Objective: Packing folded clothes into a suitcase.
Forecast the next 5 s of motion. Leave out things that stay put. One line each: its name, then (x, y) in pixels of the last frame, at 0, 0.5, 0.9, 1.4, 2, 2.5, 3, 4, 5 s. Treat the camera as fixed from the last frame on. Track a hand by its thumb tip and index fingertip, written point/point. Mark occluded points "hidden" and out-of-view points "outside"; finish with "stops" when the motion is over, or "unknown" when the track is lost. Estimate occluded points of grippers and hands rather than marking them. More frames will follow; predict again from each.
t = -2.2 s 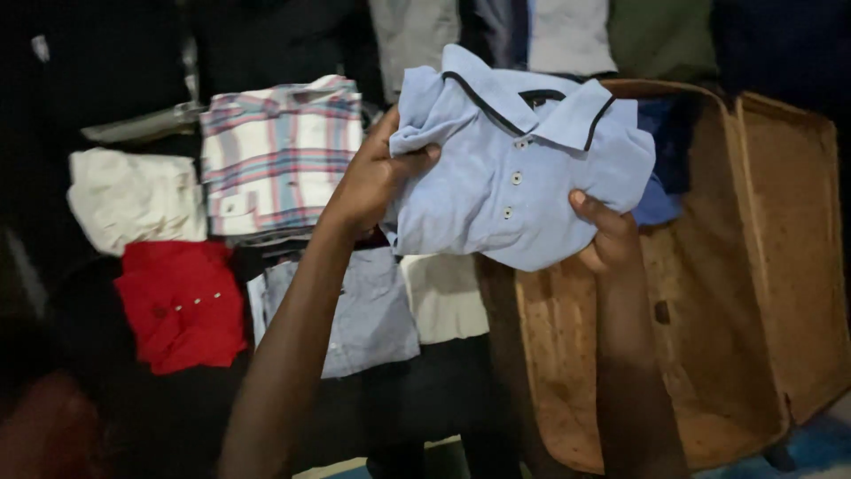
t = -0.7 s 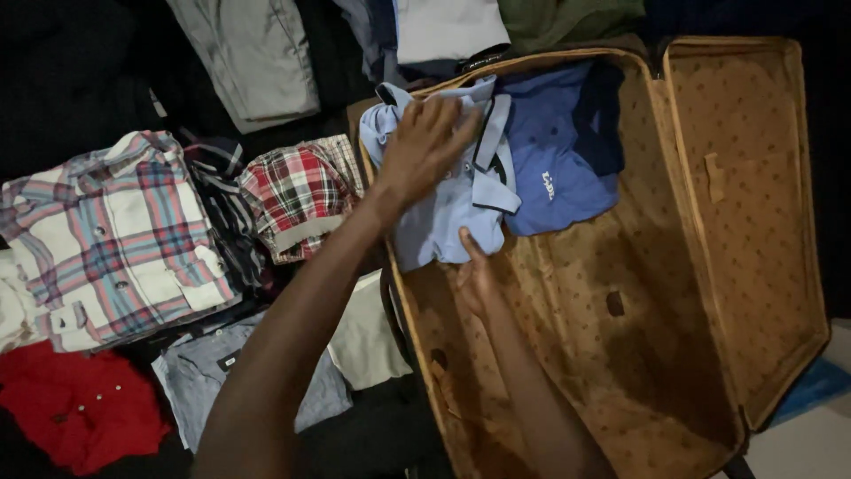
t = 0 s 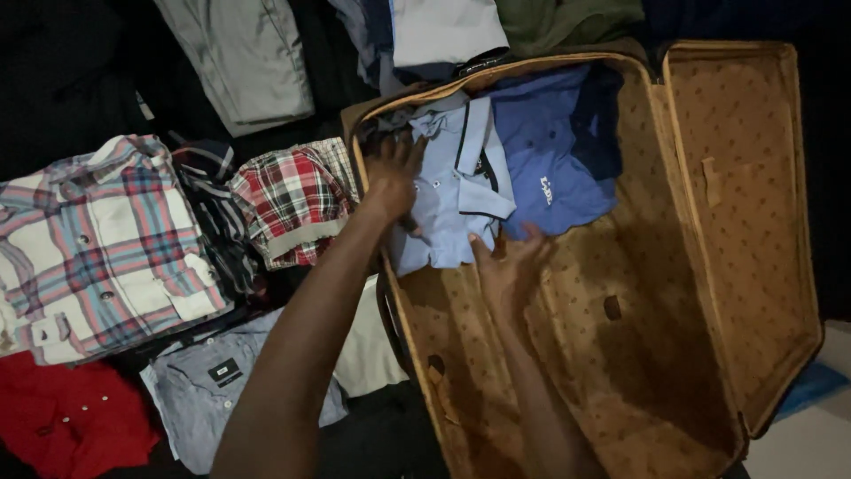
light blue polo shirt with dark collar trim: (445, 186) (440, 184) (409, 173) stops
red polo shirt: (73, 415) (73, 415) (73, 415) (73, 415) (73, 415) (73, 415) (89, 437) (81, 448) (117, 388)
left hand: (415, 203)/(422, 139) (393, 194)/(410, 162) (432, 192)/(439, 174) (185, 378)/(175, 364) outside outside outside outside outside
right hand: (467, 238)/(518, 224) (436, 243)/(456, 165) (440, 201)/(427, 183) (209, 377)/(221, 357) outside outside (5, 459)/outside (9, 469)/(26, 440) (157, 351)/(137, 319)

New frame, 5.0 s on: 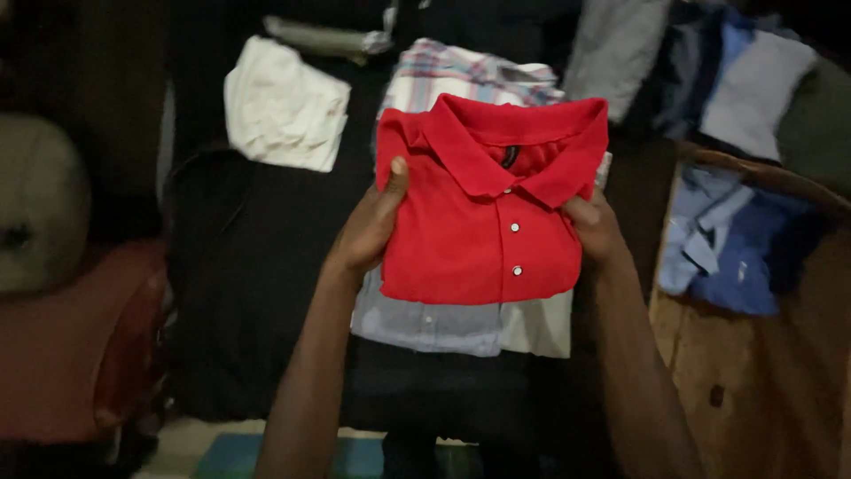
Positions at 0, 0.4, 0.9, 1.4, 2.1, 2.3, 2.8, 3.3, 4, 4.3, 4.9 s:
red polo shirt: (488, 202) (617, 222) (731, 265) (741, 262) (756, 248) (754, 247) (736, 249) (729, 249) stops
white, pink and blue plaid shirt: (465, 73) (465, 73) (465, 73) (465, 73) (465, 73) (465, 73) (465, 73) (465, 73) (465, 73) (465, 73) (434, 109)
left hand: (407, 159)/(423, 169) (626, 203)/(622, 178) (841, 222)/(808, 215) (850, 228)/outside (797, 249)/(833, 228) (792, 237)/(825, 225) (772, 232)/(795, 225) (841, 247)/outside (715, 272)/(738, 257) (534, 232)/(551, 211) (360, 149)/(336, 134)
right hand: (557, 199)/(545, 171) (727, 239)/(702, 217) (818, 308)/(780, 297) (719, 321)/(720, 306) (798, 299)/(819, 312) (763, 254)/(808, 258) (742, 249)/(778, 253) outside (690, 263)/(675, 257) (540, 222)/(535, 212) (459, 159)/(488, 145)

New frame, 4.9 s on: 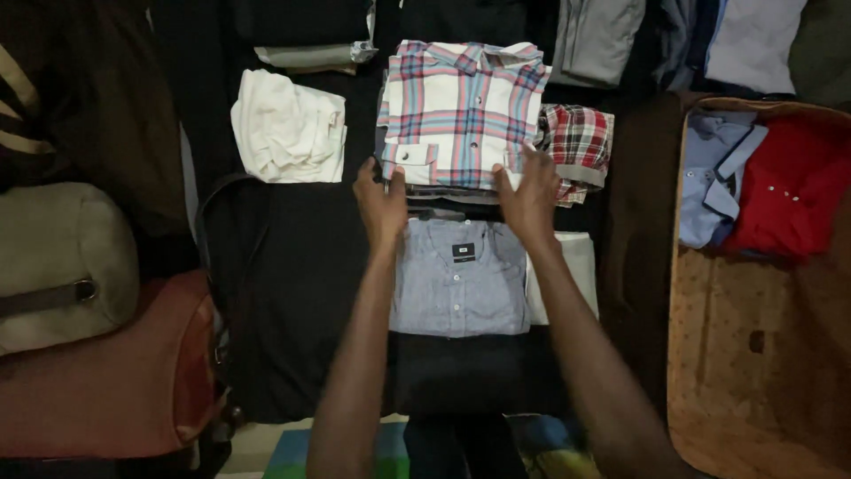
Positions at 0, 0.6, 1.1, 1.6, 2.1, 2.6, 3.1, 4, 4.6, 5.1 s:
white, pink and blue plaid shirt: (463, 117) (460, 112) (461, 115) (484, 161) (541, 231) (619, 290) (710, 312) (699, 280) (737, 303) (717, 303)
left hand: (401, 172)/(376, 162) (386, 147)/(372, 139) (398, 127)/(387, 117) (399, 172)/(401, 153) (517, 209)/(510, 180) (641, 250)/(637, 237) (748, 297)/(740, 270) (705, 285)/(692, 273) (775, 340)/(790, 294) (763, 329)/(765, 288)
right hand: (496, 167)/(522, 148) (510, 138)/(519, 145) (513, 126)/(519, 113) (555, 188)/(563, 153) (621, 238)/(622, 220) (728, 321)/(727, 299) (822, 353)/(810, 338) (780, 301)/(802, 298) (790, 300)/(814, 281) (769, 292)/(786, 277)

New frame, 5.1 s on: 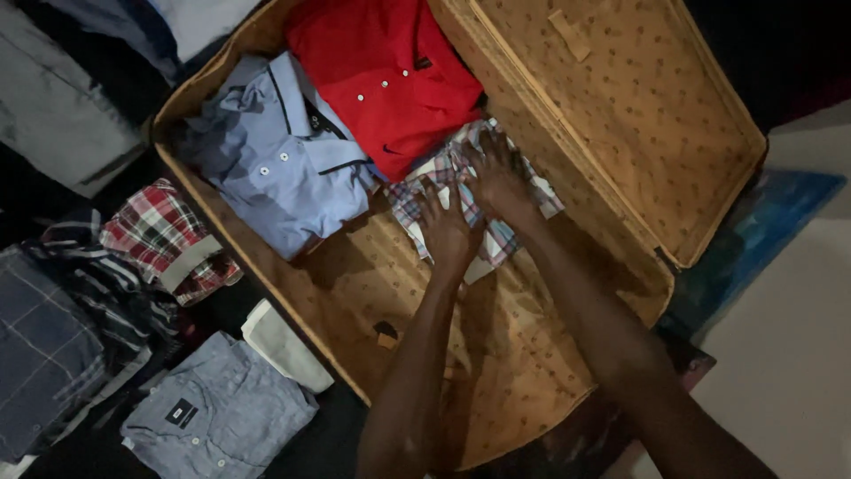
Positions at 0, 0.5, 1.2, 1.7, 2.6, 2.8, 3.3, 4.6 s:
blue-grey button shirt with black label: (219, 412) (219, 412) (219, 412) (219, 412) (214, 445) (221, 438) (202, 468) (285, 390)
left hand: (484, 219)/(452, 183) (482, 224)/(486, 212) outside outside outside outside outside (203, 478)/(203, 459)
right hand: (464, 177)/(467, 146) (484, 197)/(485, 193) (296, 476)/(254, 463) outside (226, 469)/(252, 419) (239, 455)/(273, 400) (210, 478)/(238, 432) (337, 422)/(335, 390)

